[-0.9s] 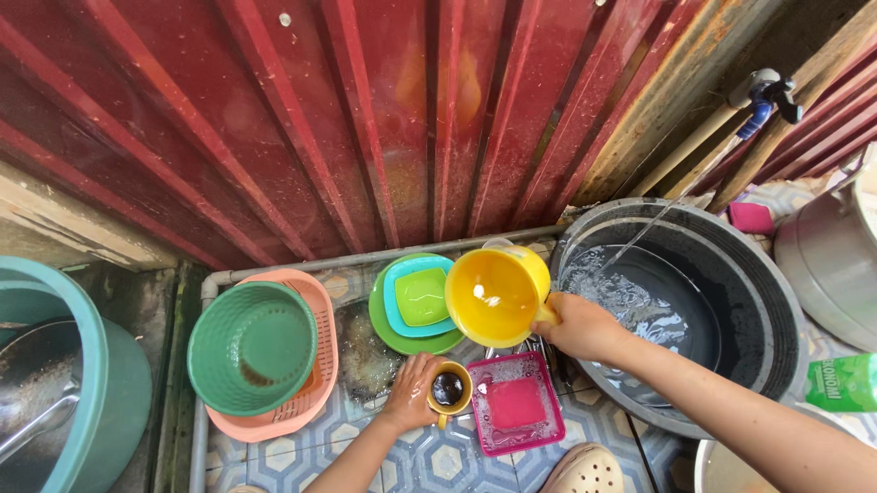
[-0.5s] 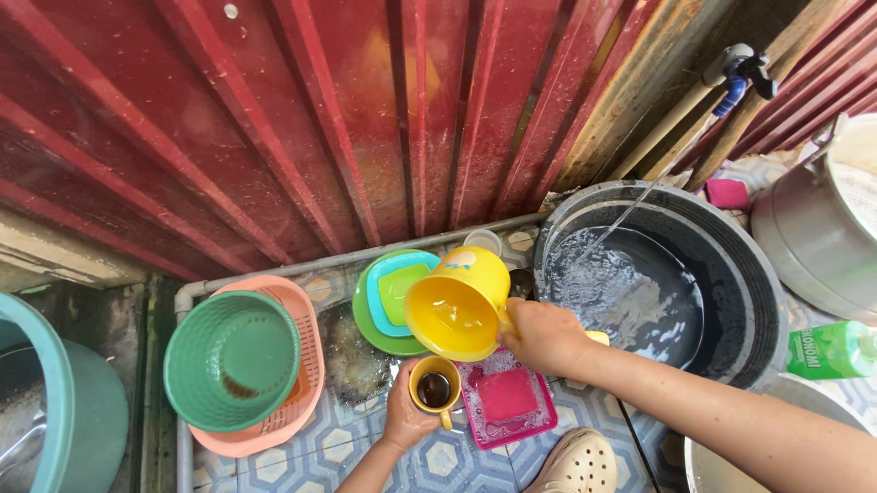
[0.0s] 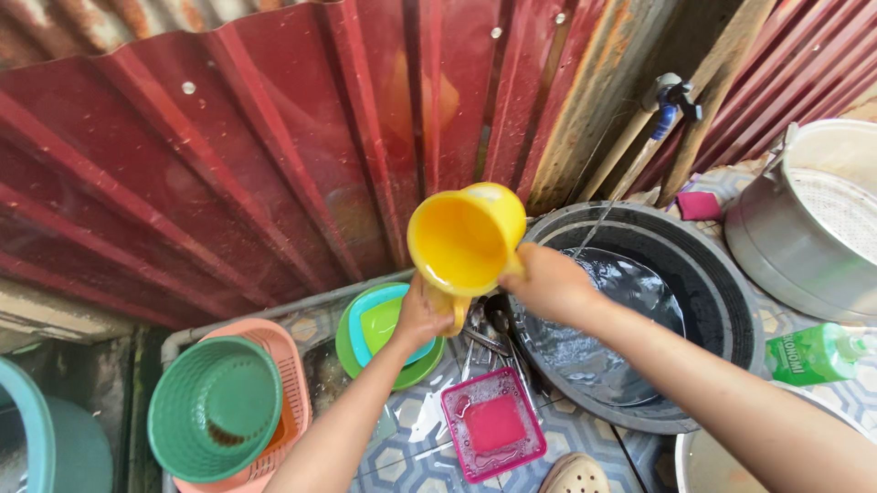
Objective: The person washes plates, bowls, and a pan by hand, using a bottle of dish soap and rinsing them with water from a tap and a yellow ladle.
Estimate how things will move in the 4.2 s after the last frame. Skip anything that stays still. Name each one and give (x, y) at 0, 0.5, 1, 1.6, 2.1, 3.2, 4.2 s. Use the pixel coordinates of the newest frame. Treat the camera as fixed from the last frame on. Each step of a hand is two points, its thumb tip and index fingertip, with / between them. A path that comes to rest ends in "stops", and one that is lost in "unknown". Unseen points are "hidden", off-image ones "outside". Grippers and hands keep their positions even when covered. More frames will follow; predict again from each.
yellow plastic water ladle: (467, 238) (581, 210) (514, 208) (633, 283) (622, 295) (581, 312) (581, 312)
small yellow mug: (449, 301) (484, 240) (486, 265) (456, 249) (297, 340) (428, 323) (470, 321)
left hand: (458, 312)/(431, 262) (483, 219)/(491, 228) (501, 282)/(472, 227) (460, 238)/(451, 237) (327, 352)/(272, 328) (448, 345)/(421, 317) (461, 341)/(465, 315)
right hand: (504, 277)/(522, 266) (598, 251)/(602, 266) (550, 266)/(555, 255) (647, 320)/(650, 316) (624, 328)/(632, 324) (468, 361)/(464, 343) (498, 364)/(493, 337)

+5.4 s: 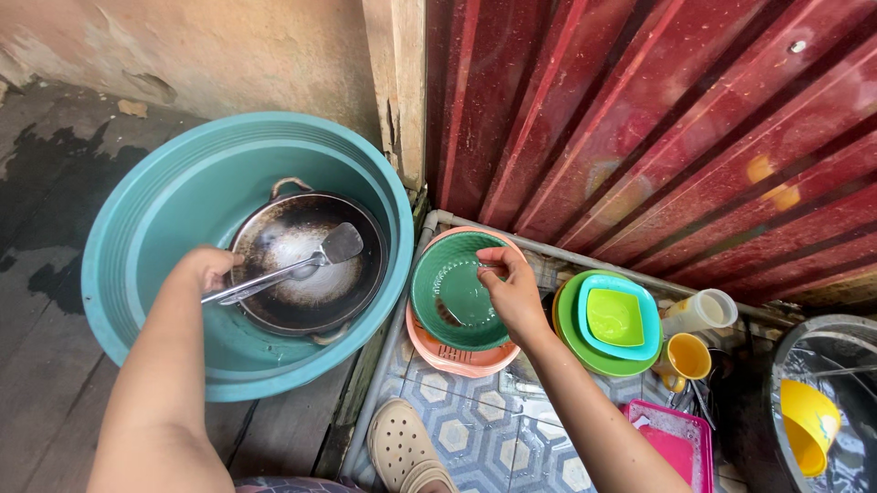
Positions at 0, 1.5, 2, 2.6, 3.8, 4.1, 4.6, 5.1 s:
blackened two-handled wok: (307, 263) outside outside outside outside outside stops
long metal spatula and utensil bunch: (288, 270) outside (808, 372) (680, 432) (746, 479) stops
left hand: (247, 256)/(235, 260) (800, 299)/(789, 252) (790, 383)/(771, 372) (674, 418)/(676, 412) (683, 438)/(691, 434) (623, 398)/(624, 389) (557, 316)/(554, 309) (534, 394)/(533, 394)
right hand: (481, 272)/(477, 257) outside outside outside outside outside (800, 482)/(797, 479) (631, 445)/(637, 409)

